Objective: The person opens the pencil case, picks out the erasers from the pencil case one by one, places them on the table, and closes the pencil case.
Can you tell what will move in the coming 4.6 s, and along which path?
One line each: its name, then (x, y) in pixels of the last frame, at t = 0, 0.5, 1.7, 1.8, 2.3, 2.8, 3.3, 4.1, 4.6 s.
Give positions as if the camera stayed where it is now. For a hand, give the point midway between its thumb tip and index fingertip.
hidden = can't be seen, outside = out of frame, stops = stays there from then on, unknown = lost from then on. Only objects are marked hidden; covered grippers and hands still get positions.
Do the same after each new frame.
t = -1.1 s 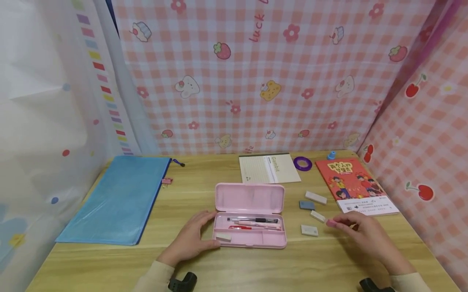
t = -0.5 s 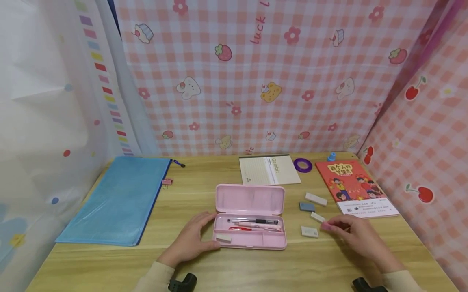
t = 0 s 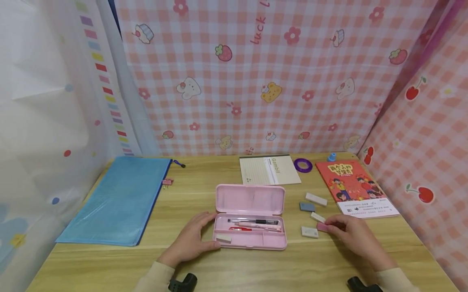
off-white eraser: (224, 238) (224, 238) (224, 238) (224, 238) (222, 238) (222, 238) (236, 235) (324, 245) (325, 245)
right hand: (319, 221) (320, 221) (280, 220) (265, 224) (227, 235) (225, 234) (240, 229) (323, 238) (323, 235)

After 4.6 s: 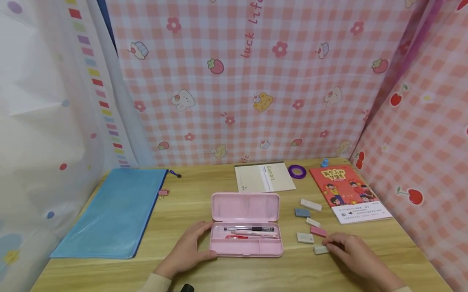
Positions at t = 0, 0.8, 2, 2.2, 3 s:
pink pencil case: (246, 227) (246, 227) (246, 234) (246, 238) hidden
right hand: (318, 240) (305, 224) (272, 211) (269, 218) unknown

